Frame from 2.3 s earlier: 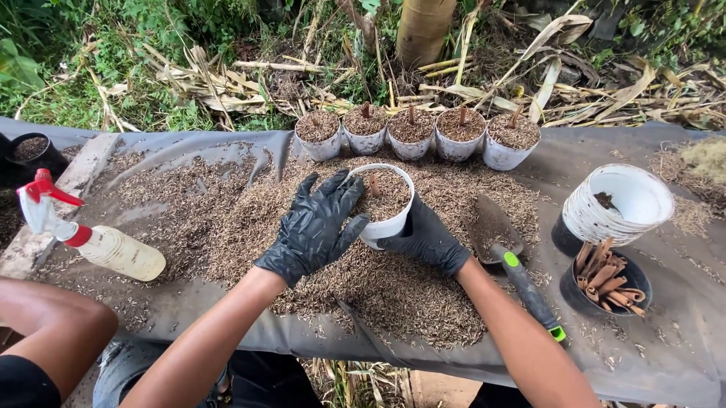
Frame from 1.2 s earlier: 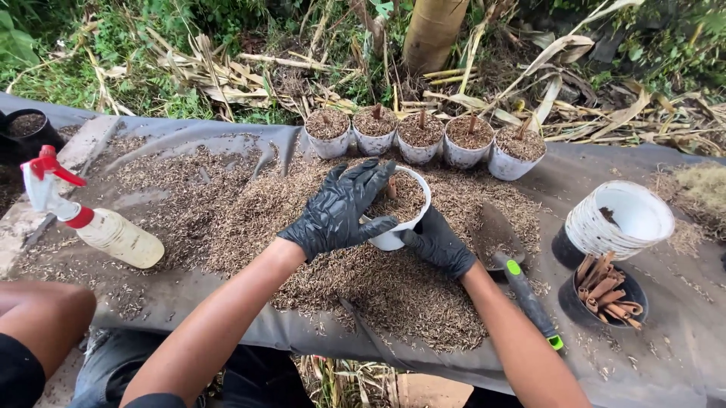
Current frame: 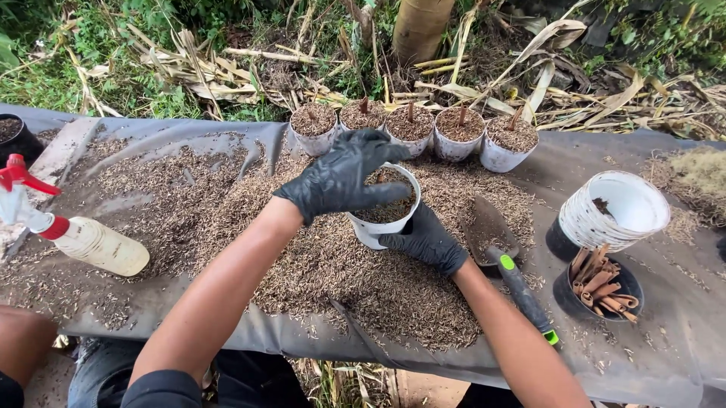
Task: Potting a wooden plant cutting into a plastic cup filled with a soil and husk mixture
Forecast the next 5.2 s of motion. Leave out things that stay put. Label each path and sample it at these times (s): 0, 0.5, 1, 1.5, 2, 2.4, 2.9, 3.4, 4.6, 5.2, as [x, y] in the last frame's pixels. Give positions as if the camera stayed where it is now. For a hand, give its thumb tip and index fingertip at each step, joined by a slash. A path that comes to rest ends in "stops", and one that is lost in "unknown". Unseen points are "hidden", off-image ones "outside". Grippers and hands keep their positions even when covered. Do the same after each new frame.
left hand: [410, 203]/[407, 161] [420, 201]/[401, 161] [421, 227]/[411, 198] [391, 232]/[394, 183] [385, 239]/[386, 204] [416, 247]/[410, 188] [426, 238]/[407, 178] [420, 238]/[412, 187] [379, 220]/[383, 175] [377, 216]/[386, 178]
right hand: [378, 240]/[383, 188] [378, 241]/[380, 208] [383, 240]/[382, 196] [383, 241]/[390, 186] [381, 240]/[388, 190] [380, 242]/[385, 189] [381, 248]/[387, 190] [380, 254]/[386, 189] [378, 240]/[385, 188] [379, 238]/[385, 186]

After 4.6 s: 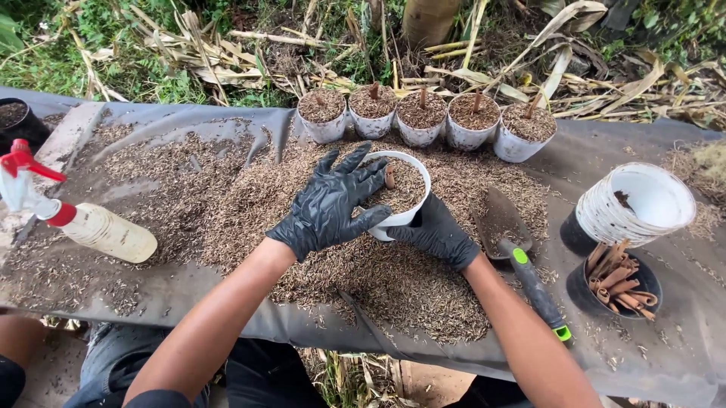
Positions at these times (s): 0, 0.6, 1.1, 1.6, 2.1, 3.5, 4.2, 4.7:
left hand: [390, 214]/[394, 167] [388, 209]/[398, 170] [388, 209]/[384, 171] [373, 205]/[364, 184] [425, 248]/[406, 192] [337, 229]/[322, 205] [308, 175]/[313, 178] [388, 115]/[385, 116]
right hand: [388, 233]/[395, 179] [389, 231]/[395, 178] [392, 236]/[397, 187] [396, 233]/[400, 190] [403, 235]/[406, 193] [383, 236]/[392, 183] stops

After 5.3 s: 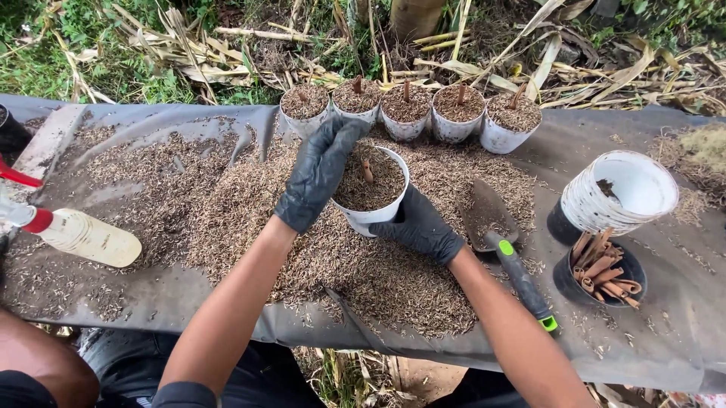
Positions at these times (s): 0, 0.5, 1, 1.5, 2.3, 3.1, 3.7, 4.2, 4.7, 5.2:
left hand: [361, 129]/[372, 124] [383, 172]/[380, 133] [385, 149]/[370, 121] [334, 133]/[338, 110] [384, 181]/[359, 128] [411, 192]/[407, 146] [370, 227]/[355, 163] [391, 234]/[351, 175] [421, 246]/[385, 184] [379, 215]/[354, 151]
right hand: [362, 231]/[376, 174] [364, 230]/[376, 176] [366, 232]/[376, 180] [367, 232]/[376, 179] [367, 231]/[374, 183] [371, 229]/[373, 185] [371, 231]/[377, 183] [365, 230]/[372, 188] [367, 229]/[376, 188] [370, 229]/[380, 200]

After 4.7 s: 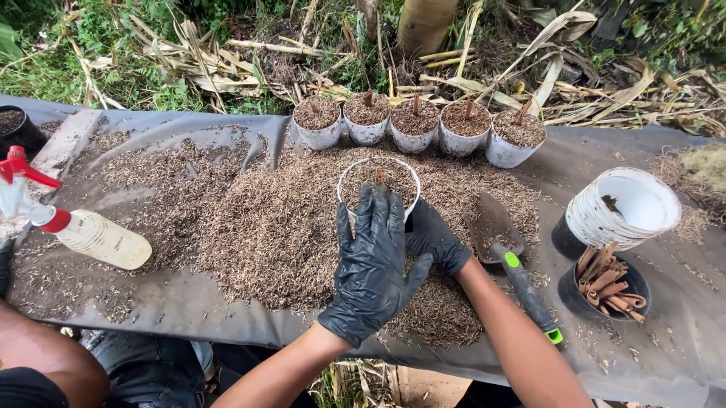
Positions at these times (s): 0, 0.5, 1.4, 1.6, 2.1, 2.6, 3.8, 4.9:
left hand: [433, 255]/[399, 194] [391, 224]/[369, 161] [416, 251]/[393, 188] [388, 239]/[364, 172] [369, 258]/[375, 169] [384, 228]/[385, 168] [384, 227]/[374, 172] [387, 243]/[377, 184]
right hand: [377, 238]/[386, 198] [379, 238]/[389, 210] [383, 241]/[391, 196] [378, 242]/[388, 196] [378, 240]/[388, 195] [381, 241]/[391, 191] [383, 227]/[385, 180] [382, 230]/[389, 192]

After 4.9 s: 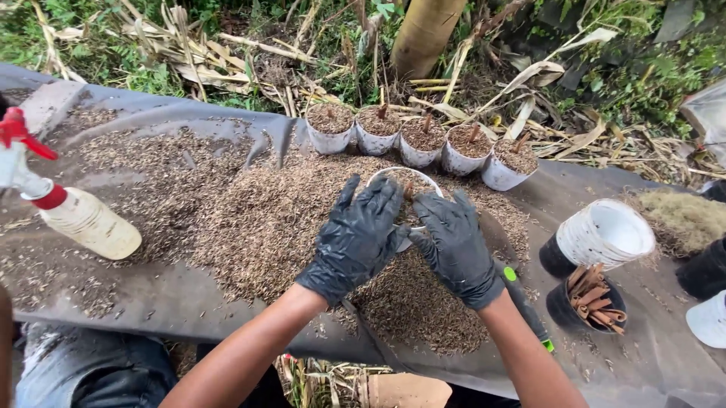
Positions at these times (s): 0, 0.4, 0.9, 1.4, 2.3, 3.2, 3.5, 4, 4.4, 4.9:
left hand: [413, 252]/[409, 195] [404, 246]/[399, 191] [323, 283]/[313, 233] [342, 264]/[316, 210] [337, 185]/[340, 188] [459, 127]/[465, 140] [418, 189]/[426, 166] [410, 232]/[418, 189] [417, 252]/[420, 208] [418, 230]/[425, 169]
right hand: [405, 239]/[414, 204] [403, 233]/[408, 197] [413, 231]/[412, 194] [402, 239]/[412, 189] [447, 197]/[425, 184] [471, 202]/[439, 175] [453, 217]/[431, 174] [411, 234]/[412, 203] [411, 232]/[419, 216] [411, 233]/[419, 191]

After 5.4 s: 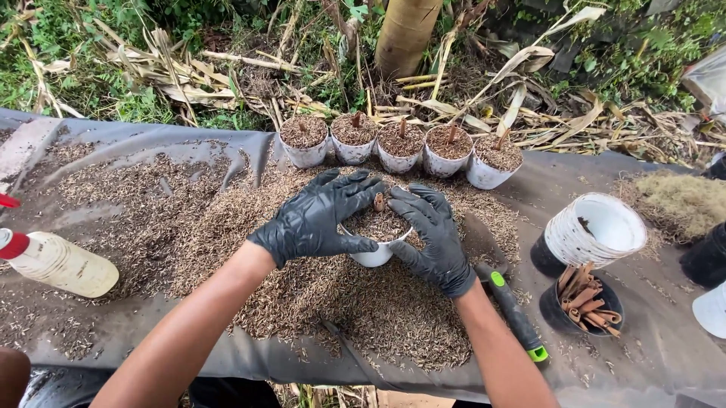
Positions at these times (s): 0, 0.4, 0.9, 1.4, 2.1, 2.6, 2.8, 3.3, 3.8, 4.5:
left hand: [385, 251]/[386, 184] [372, 227]/[379, 191] [369, 227]/[383, 202] [377, 247]/[386, 220] [388, 236]/[388, 164] [380, 257]/[391, 183] [368, 249]/[388, 191] [381, 244]/[372, 192] [377, 240]/[375, 196] [381, 259]/[383, 215]
right hand: [386, 245]/[388, 203] [383, 244]/[391, 198] [380, 249]/[385, 204] [379, 250]/[386, 223] [387, 250]/[405, 188] [378, 249]/[386, 196] [380, 249]/[385, 199] [379, 249]/[384, 202] [382, 251]/[382, 225] [382, 253]/[384, 220]

